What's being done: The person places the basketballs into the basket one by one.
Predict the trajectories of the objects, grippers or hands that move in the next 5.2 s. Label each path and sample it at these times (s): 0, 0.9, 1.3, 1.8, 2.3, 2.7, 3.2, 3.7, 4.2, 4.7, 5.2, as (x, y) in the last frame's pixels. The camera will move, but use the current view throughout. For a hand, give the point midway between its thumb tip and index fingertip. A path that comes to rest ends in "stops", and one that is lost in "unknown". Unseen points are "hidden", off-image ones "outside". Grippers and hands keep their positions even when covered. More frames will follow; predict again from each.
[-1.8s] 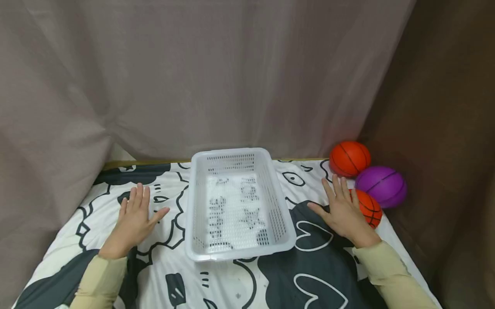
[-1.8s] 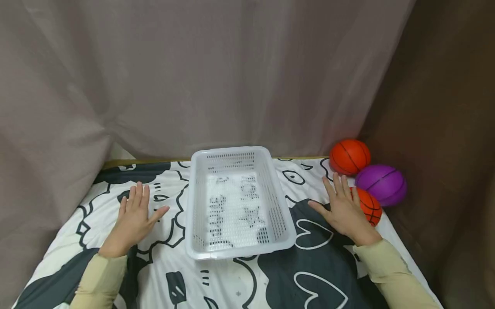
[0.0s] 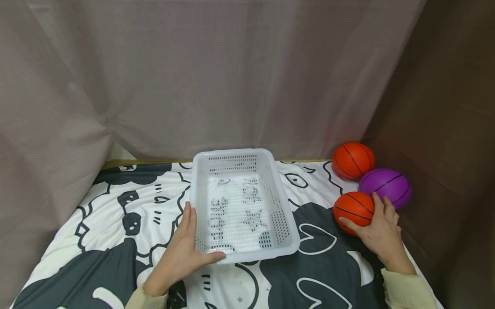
small orange basketball: (355, 213) (350, 211) (347, 205) (339, 200) (325, 201) (310, 205) (292, 210) (277, 217) (266, 220) (263, 223) (247, 217)
right hand: (365, 204) (363, 203) (359, 199) (350, 197) (337, 198) (323, 204) (304, 210) (287, 216) (273, 219) (264, 221) (276, 218)

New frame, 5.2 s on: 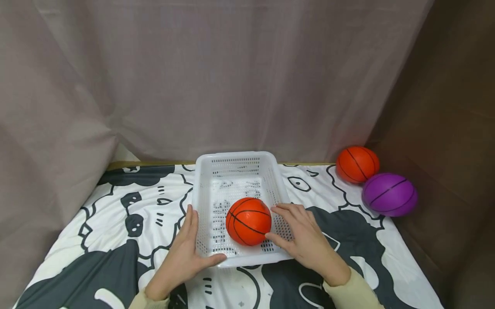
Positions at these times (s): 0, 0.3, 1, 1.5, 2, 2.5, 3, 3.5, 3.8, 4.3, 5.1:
small orange basketball: (248, 221) (223, 214) stops
purple basketball: (390, 194) (390, 194) (390, 194) (390, 194) (390, 194) (387, 192) (387, 192) (390, 195) (389, 200) (380, 198) (345, 197)
right hand: (278, 222) (319, 201) (397, 186) (400, 190) (400, 190) (397, 190) (398, 190) (403, 193) (403, 195) (394, 193) (360, 192)

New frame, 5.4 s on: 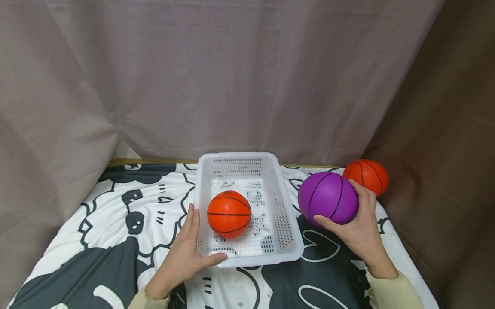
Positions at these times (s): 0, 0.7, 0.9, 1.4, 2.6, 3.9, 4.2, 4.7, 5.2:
purple basketball: (328, 199) (283, 217) (275, 222) (267, 226) stops
small orange basketball: (367, 178) (367, 178) (367, 178) (367, 178) (367, 178) (360, 177) (360, 177) (363, 176) (345, 165)
right hand: (341, 197) (295, 219) (285, 224) (291, 220) (372, 172) (376, 176) (376, 177) (378, 177) (365, 166)

